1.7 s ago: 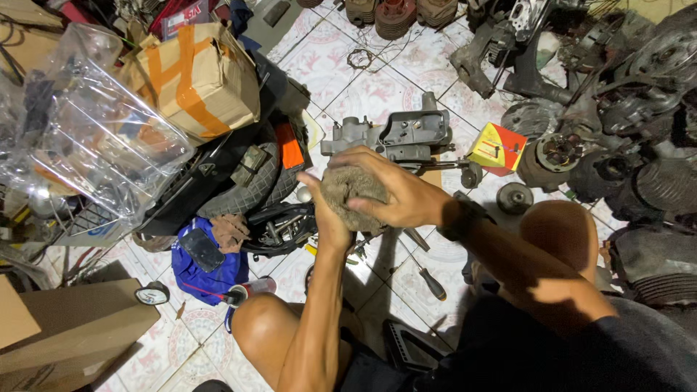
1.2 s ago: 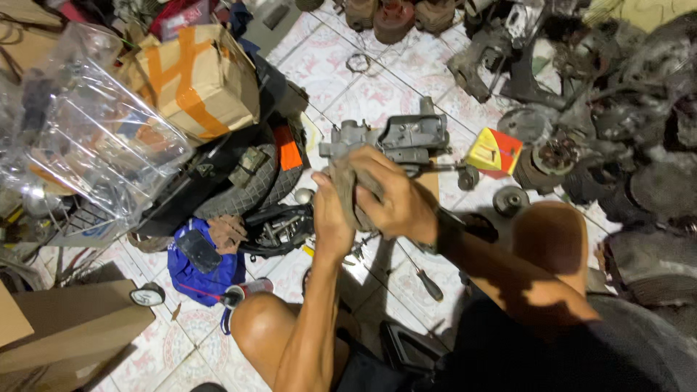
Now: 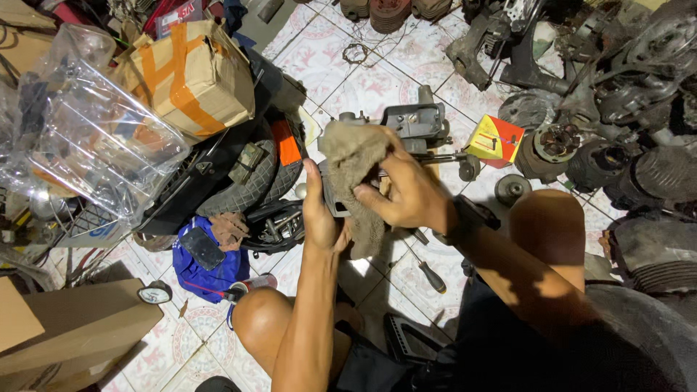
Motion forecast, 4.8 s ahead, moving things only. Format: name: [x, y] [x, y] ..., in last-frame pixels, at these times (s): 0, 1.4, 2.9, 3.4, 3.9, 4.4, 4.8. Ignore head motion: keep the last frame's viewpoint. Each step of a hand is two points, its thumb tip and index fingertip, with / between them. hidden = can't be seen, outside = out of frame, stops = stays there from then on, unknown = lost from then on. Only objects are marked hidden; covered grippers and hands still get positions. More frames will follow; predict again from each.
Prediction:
dirty brown cloth glove rag: [356, 180] [389, 166] [351, 200] [365, 198] [367, 198] [418, 154] [357, 187]
left hand: [308, 168]/[356, 147] [306, 173]/[365, 171] [312, 172]/[362, 164] [338, 186]/[357, 177] [338, 193]/[361, 186] [306, 181]/[350, 173] [267, 200]/[316, 160]
right hand: [358, 193]/[353, 165] [408, 173]/[369, 172] [350, 215]/[339, 165] [361, 188]/[371, 185] [366, 186]/[366, 189] [440, 124]/[420, 118] [357, 182]/[351, 164]

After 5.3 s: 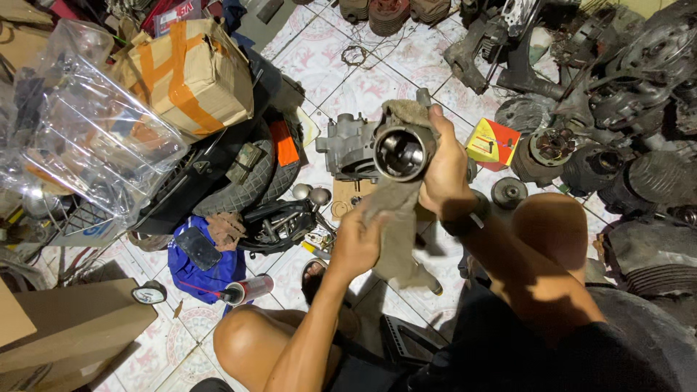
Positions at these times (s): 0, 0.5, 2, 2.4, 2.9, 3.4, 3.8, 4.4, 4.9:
silver metal piston: [402, 154] [384, 165] hidden [355, 188] [354, 191] [338, 183] [340, 159] [303, 154] [328, 172]
dirty brown cloth glove rag: [396, 204] [354, 203] [352, 181] [358, 171] [356, 174] [362, 183] [365, 180] [386, 175] [402, 156]
left hand: [388, 216]/[396, 201] [336, 195]/[351, 177] [331, 174]/[344, 176] [333, 177]/[345, 179] [328, 175]/[346, 176] [305, 171]/[331, 167] [310, 166]/[344, 149] [286, 162]/[305, 145] [305, 171]/[329, 140]
right hand: [429, 110]/[413, 128] [441, 131]/[415, 130] [377, 154]/[350, 161] [373, 145]/[350, 158] [376, 149]/[343, 138] [389, 141]/[378, 178] [388, 139]/[374, 170] [447, 103]/[429, 123] [405, 128]/[414, 112]

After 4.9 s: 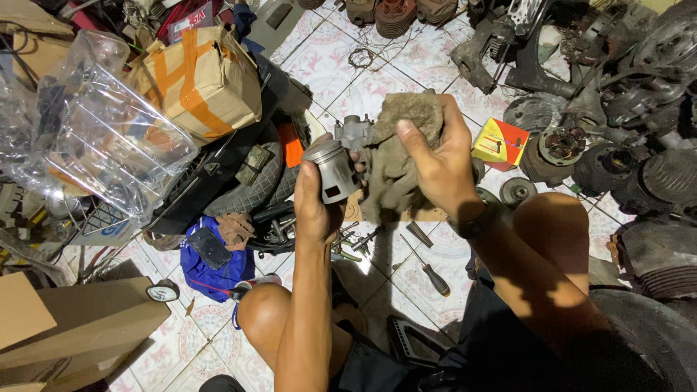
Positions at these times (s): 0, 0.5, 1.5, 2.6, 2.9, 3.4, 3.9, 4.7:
silver metal piston: [330, 171] [330, 166] [334, 179] [321, 169] [343, 175] [287, 167] [323, 172] hidden
dirty brown cloth glove rag: [401, 155] [358, 179] [391, 168] [389, 170] [395, 162] [386, 170] [359, 166] [344, 177]
left hand: [307, 170]/[331, 140] [303, 170]/[322, 142] [361, 211]/[319, 151] [276, 167]/[324, 136] [309, 155]/[324, 174] [247, 165]/[286, 145] [294, 165]/[316, 146] [294, 170]/[320, 159]
right hand: [404, 127]/[412, 111] [350, 198]/[341, 182] [399, 151]/[392, 132] [408, 118]/[374, 121] [406, 111]/[381, 121] [393, 148]/[380, 159] [362, 194]/[346, 180] [337, 213]/[352, 208]

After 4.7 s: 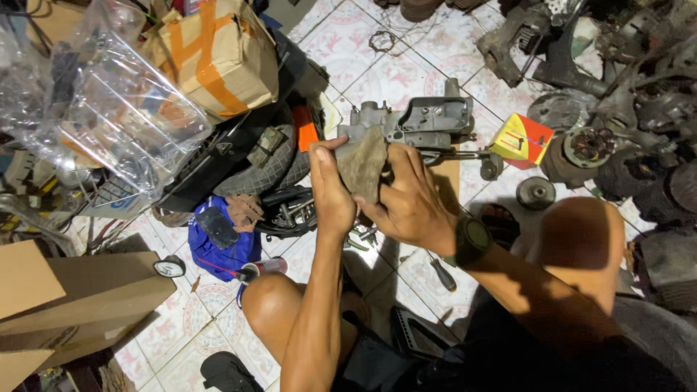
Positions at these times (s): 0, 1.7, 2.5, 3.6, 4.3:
silver metal piston: hidden [260, 167] [242, 180] [262, 201] [292, 194]
dirty brown cloth glove rag: [363, 166] [433, 111] [431, 120] stops
left hand: [314, 156]/[341, 146] [224, 171]/[265, 153] [214, 183]/[242, 166] [238, 202]/[254, 190] [284, 199]/[275, 166]
right hand: [358, 204]/[372, 199] [376, 133]/[387, 126] [374, 202]/[371, 199] [344, 202]/[348, 191] [343, 154]/[324, 127]

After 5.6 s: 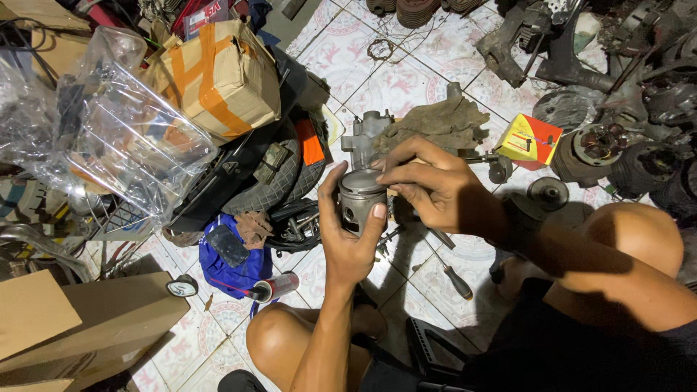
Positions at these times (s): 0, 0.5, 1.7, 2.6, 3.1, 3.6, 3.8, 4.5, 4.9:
left hand: [379, 212]/[339, 169] [374, 218]/[340, 177] [375, 233]/[342, 174] [367, 221]/[335, 175] [378, 217]/[341, 175] [340, 210]/[346, 177] [337, 211]/[346, 179] [338, 207]/[350, 181] [341, 208]/[352, 177]

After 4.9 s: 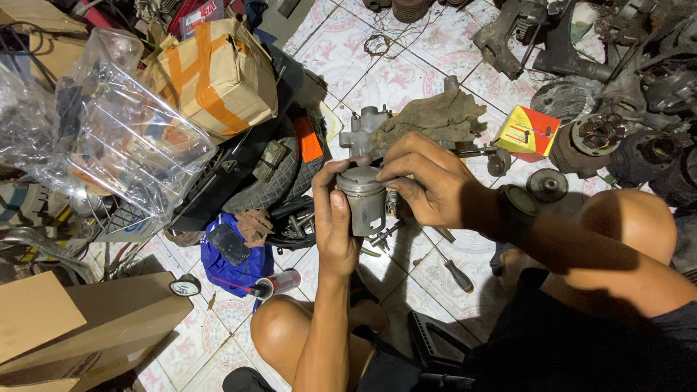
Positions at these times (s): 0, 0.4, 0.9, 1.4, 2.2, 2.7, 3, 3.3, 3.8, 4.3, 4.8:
silver metal piston: [364, 200] [366, 198] [369, 196] [369, 193] [368, 194] [367, 191] [365, 191] [368, 190] [371, 197] [357, 186] [363, 190]
thin piston ring: [360, 179] [363, 175] [366, 173] [364, 171] [362, 173] [362, 171] [358, 172] [360, 170] [374, 179] [378, 180] [382, 193]
left hand: [337, 200]/[347, 169] [336, 196]/[343, 176] [339, 188]/[349, 168] [336, 186]/[345, 168] [336, 184]/[346, 166] [339, 184]/[349, 166] [343, 184]/[346, 163] [345, 183]/[349, 163] [352, 192]/[348, 173] [388, 217]/[332, 163] [405, 215]/[339, 157]
right hand: [385, 183]/[379, 183] [387, 181]/[382, 179] [388, 182]/[385, 178] [388, 185]/[383, 182] [387, 189]/[381, 189] [383, 190]/[380, 189] [380, 189]/[376, 183] [381, 188]/[377, 186] [395, 201]/[363, 149] [391, 209]/[371, 156] [395, 182]/[386, 183]

